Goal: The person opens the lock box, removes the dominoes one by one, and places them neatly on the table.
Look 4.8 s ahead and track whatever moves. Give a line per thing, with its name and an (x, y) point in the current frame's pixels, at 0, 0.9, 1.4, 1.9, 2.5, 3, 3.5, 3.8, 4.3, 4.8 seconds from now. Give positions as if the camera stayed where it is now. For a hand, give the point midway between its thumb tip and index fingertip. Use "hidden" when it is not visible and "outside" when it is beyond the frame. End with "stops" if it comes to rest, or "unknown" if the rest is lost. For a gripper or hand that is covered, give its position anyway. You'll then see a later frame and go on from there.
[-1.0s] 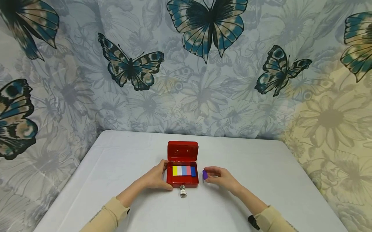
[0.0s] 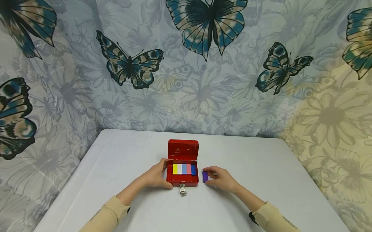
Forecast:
right hand: (209, 177) (208, 177) (207, 177) (207, 176) (208, 172) (206, 168) (200, 162) (195, 162) (189, 164) (185, 167)

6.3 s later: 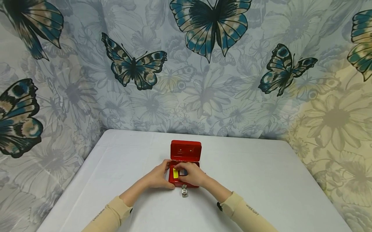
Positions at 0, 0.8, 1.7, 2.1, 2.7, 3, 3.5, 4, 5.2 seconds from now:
yellow domino: (176, 173) (176, 173) (174, 174) (176, 171) (182, 170) (186, 170) (194, 169) (202, 171) (213, 177)
right hand: (181, 174) (180, 174) (178, 175) (181, 171) (186, 170) (190, 171) (198, 170) (207, 172) (218, 177)

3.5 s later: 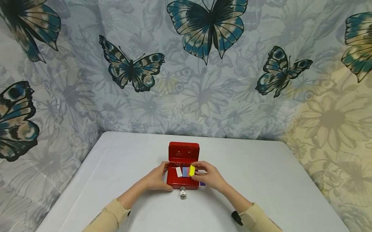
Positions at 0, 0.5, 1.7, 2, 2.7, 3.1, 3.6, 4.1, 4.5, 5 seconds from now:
yellow domino: (192, 171) (199, 173) (211, 178) (210, 179) stops
right hand: (196, 171) (205, 173) (216, 178) (215, 179) (213, 180) (214, 181) (214, 180) (213, 177) (212, 173) (208, 166)

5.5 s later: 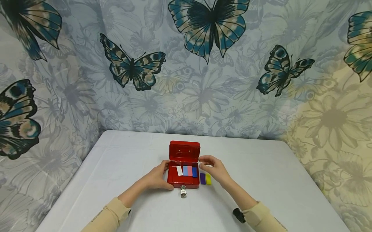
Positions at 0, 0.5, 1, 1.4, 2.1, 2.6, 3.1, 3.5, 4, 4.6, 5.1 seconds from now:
white domino: (180, 171) (180, 171) (180, 171) (180, 171) (180, 171) (179, 170) (178, 172) (177, 171) (175, 174) (173, 176) (173, 176)
right hand: (204, 163) (196, 162) (191, 165) (189, 168) (185, 170) (184, 171) (183, 171) (183, 171) (182, 173) (180, 176) (178, 177)

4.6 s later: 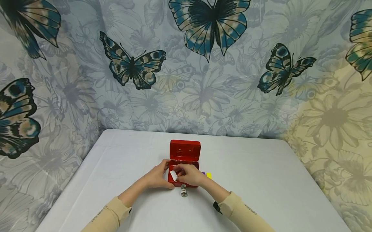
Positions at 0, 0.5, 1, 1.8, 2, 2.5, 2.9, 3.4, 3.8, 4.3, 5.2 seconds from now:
white domino: (174, 175) (173, 175) (174, 176) (174, 175) (174, 174) (177, 174) (182, 173) (188, 172) (197, 171) (207, 174) (215, 177)
right hand: (180, 175) (178, 176) (177, 177) (178, 176) (179, 176) (182, 175) (186, 174) (192, 173) (201, 172) (211, 174) (219, 179)

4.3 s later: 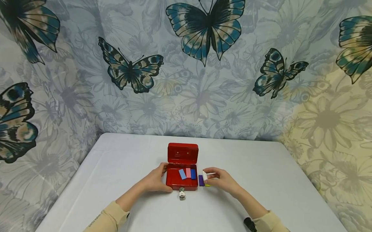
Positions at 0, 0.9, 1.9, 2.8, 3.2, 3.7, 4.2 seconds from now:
white domino: (205, 176) (213, 179) stops
right hand: (209, 176) (217, 181) (217, 182) (217, 181) (218, 180) (217, 176) (216, 173)

